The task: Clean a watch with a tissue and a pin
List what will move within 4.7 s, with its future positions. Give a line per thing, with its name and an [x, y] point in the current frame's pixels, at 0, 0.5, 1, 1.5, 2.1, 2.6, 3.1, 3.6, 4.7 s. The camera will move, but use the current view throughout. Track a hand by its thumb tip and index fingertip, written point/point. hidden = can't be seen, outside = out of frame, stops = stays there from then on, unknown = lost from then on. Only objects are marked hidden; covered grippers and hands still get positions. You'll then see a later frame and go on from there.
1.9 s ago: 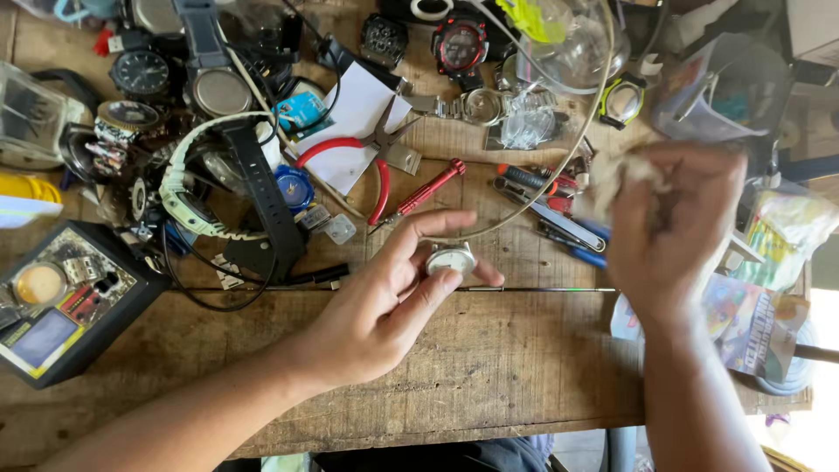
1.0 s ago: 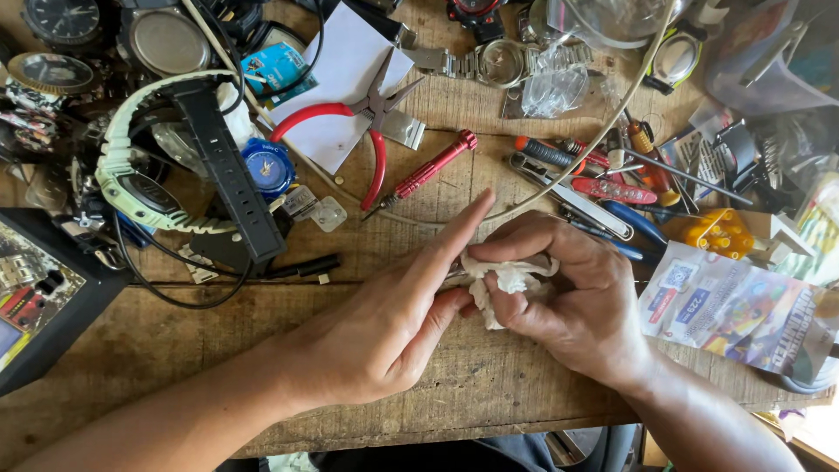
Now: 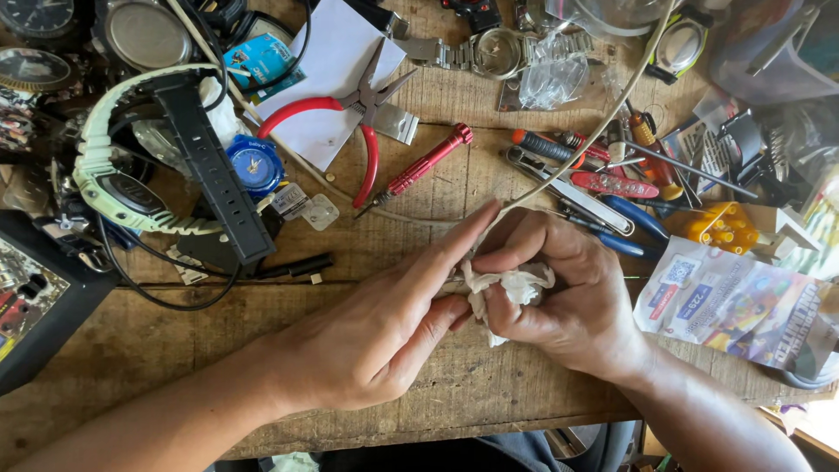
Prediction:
silver watch case with white dial: [454, 283] [453, 282] [439, 272] [434, 272] [436, 279] [437, 297] [442, 296] [451, 292] [456, 293]
crumpled white tissue: [505, 291] [505, 290] [536, 259] [525, 266] [521, 275] [500, 288] [505, 293] [515, 291] [526, 294]
left hand: [462, 314]/[493, 210] [463, 312]/[493, 203] [448, 291]/[483, 189] [443, 288]/[481, 188] [448, 296]/[476, 183] [460, 325]/[469, 179] [454, 318]/[474, 239] [456, 318]/[451, 270] [460, 318]/[456, 276]
right hand: [488, 290]/[488, 271] [488, 293]/[494, 269] [546, 232]/[524, 212] [535, 243]/[513, 236] [528, 260]/[498, 234] [492, 292]/[478, 259] [490, 300]/[480, 271] [495, 295]/[492, 269] [501, 303]/[509, 278]

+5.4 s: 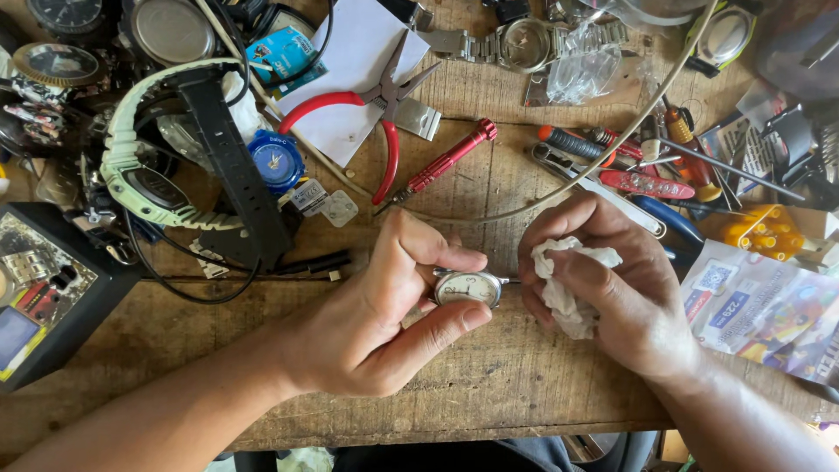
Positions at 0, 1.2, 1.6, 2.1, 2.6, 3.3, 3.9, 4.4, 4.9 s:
silver watch case with white dial: [467, 288] [472, 297] [473, 297] [476, 296] [470, 290] [472, 289] [468, 293] [476, 276] [457, 250]
crumpled white tissue: [566, 283] [549, 291] [552, 294] [561, 291] [557, 286] [574, 297] [548, 297] [538, 301] [556, 297]
left hand: [469, 319]/[462, 261] [477, 325]/[482, 273] [475, 325]/[473, 274] [482, 325]/[478, 277] [480, 317]/[478, 278] [479, 315]/[479, 269] [479, 317]/[480, 266] [481, 314]/[477, 251] [452, 272]/[459, 238]
right hand: [557, 255]/[544, 251] [509, 295]/[512, 277] [509, 300]/[518, 280] [517, 294]/[524, 280] [567, 267]/[520, 242] [551, 268]/[543, 264] [503, 282]/[507, 276] [521, 273]/[512, 261] [540, 254]/[524, 246]

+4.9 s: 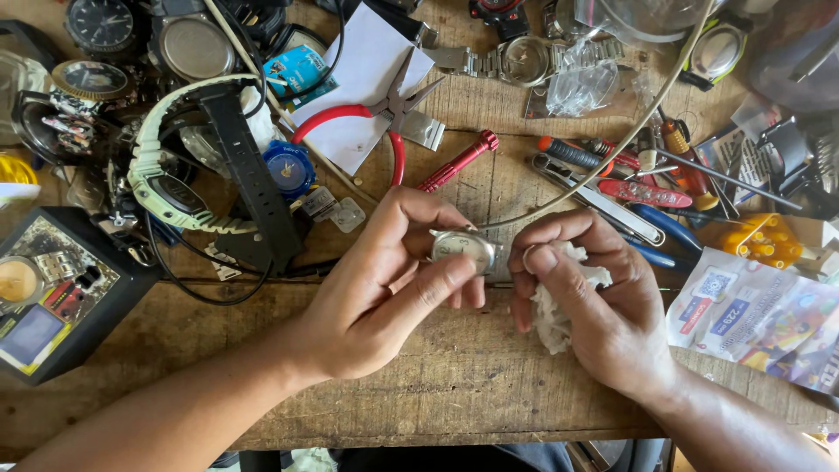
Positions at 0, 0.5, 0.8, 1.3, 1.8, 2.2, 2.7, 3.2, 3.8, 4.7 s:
silver watch case with white dial: [463, 252] [458, 245] [459, 254] [450, 254] [420, 281] [394, 259] [395, 257] [393, 257] [398, 270] [408, 278]
crumpled white tissue: [557, 299] [559, 290] [550, 291] [555, 283] [525, 296] [499, 277] [495, 274] stops
left hand: [458, 272]/[465, 241] [449, 258]/[478, 229] [446, 261]/[474, 246] [477, 308]/[456, 258] [479, 284]/[433, 273] [459, 258]/[411, 246] [465, 266]/[419, 252] [463, 263]/[412, 249] [463, 270]/[413, 259] [473, 284]/[423, 267]
right hand: [542, 257]/[527, 250] [564, 261]/[535, 235] [540, 266]/[534, 246] [521, 278]/[520, 263] [528, 289]/[511, 244] [660, 197]/[653, 184] [655, 180]/[659, 165] [669, 182]/[695, 162] [521, 282]/[500, 221] [498, 284]/[489, 265]

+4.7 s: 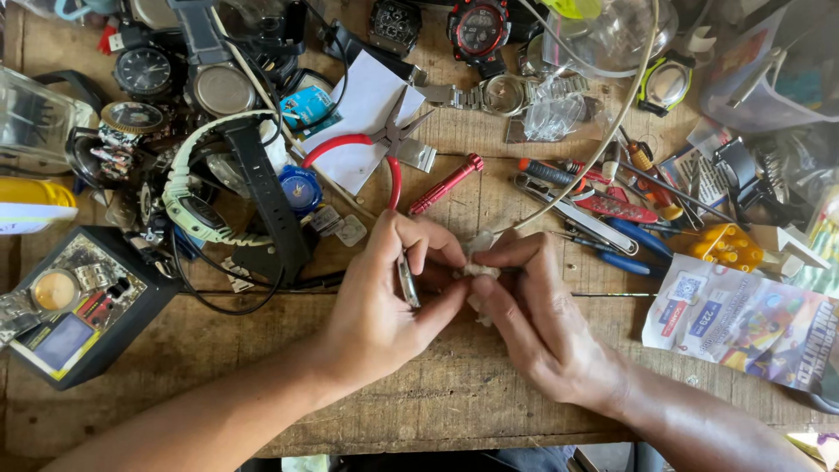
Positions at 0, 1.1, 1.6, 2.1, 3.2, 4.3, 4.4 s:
silver watch case with white dial: [408, 281] [431, 281] [442, 293] [447, 303] [449, 309] [451, 316] [451, 317]
crumpled white tissue: [481, 273] [490, 293] [465, 310] [461, 322] [462, 325] [469, 335] [469, 336]
left hand: [467, 286]/[421, 268] [462, 288]/[436, 288] [444, 308]/[429, 279] [450, 325]/[432, 276] [438, 328]/[435, 283] [437, 329]/[439, 287] [439, 332]/[438, 289]
right hand: [488, 284]/[479, 268] [520, 281]/[528, 266] [490, 319]/[497, 297] [475, 309]/[494, 320] [480, 338]/[490, 316] [487, 335]/[492, 323] [485, 332]/[492, 323]

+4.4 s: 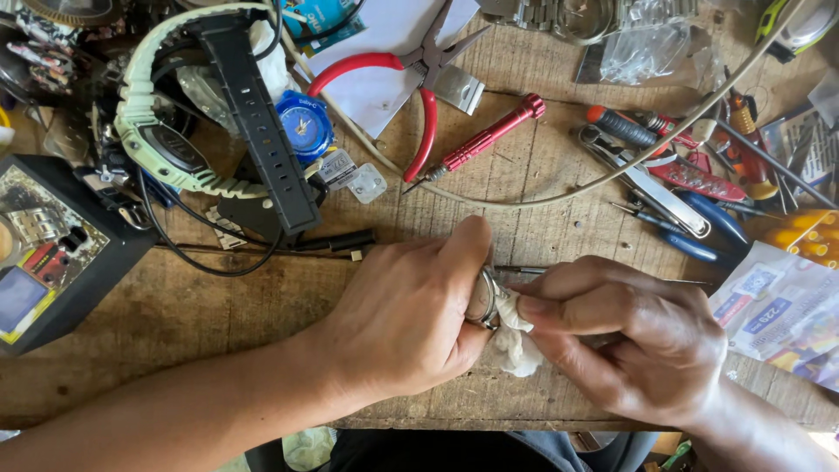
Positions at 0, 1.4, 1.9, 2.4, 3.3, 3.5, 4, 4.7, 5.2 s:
right hand: [533, 327]/[544, 319] [531, 312]/[535, 305] [530, 321]/[546, 292] [537, 310]/[543, 290] [534, 318]/[535, 286] [539, 323]/[531, 306] [538, 319]/[530, 302] [539, 333]/[536, 323] [540, 318]/[533, 307]

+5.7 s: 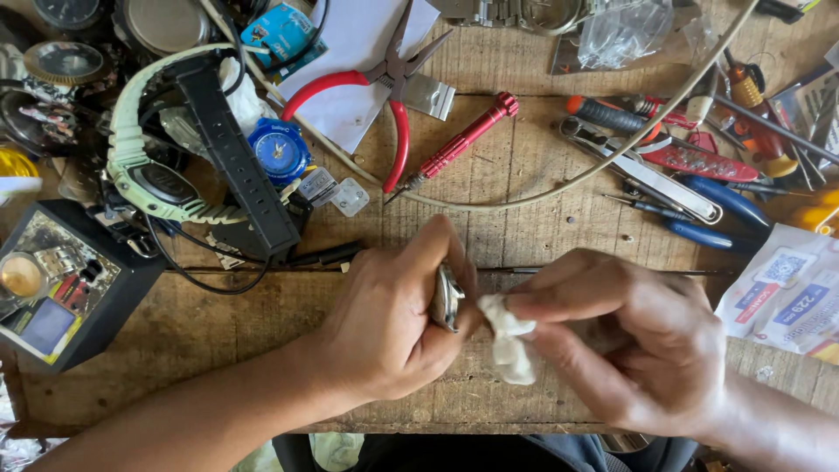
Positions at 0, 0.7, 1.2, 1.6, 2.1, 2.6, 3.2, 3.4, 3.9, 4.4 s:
silver watch case with white dial: [446, 298] [455, 306] [458, 308] [459, 310] [460, 312] [459, 310] [449, 308] [446, 306] [433, 298] [397, 296]
crumpled white tissue: [509, 338] [489, 341] [487, 338] [487, 345] [499, 354] [506, 352] [545, 325] [537, 317] [519, 317] [507, 273]
left hand: [469, 297]/[458, 286] [471, 318]/[453, 278] [452, 317]/[452, 280] [452, 326]/[447, 282] [443, 328]/[456, 285] [461, 321]/[456, 282] [471, 297]/[461, 289] [470, 300]/[455, 291] [465, 285]/[447, 301] [483, 286]/[418, 285]
right hand: [538, 336]/[527, 305] [510, 335]/[513, 306] [515, 324]/[520, 298] [514, 329]/[503, 308] [519, 332]/[504, 314] [519, 325]/[505, 314] [563, 308]/[564, 275] [551, 302]/[559, 263] [534, 304]/[536, 262] [532, 290]/[541, 239]

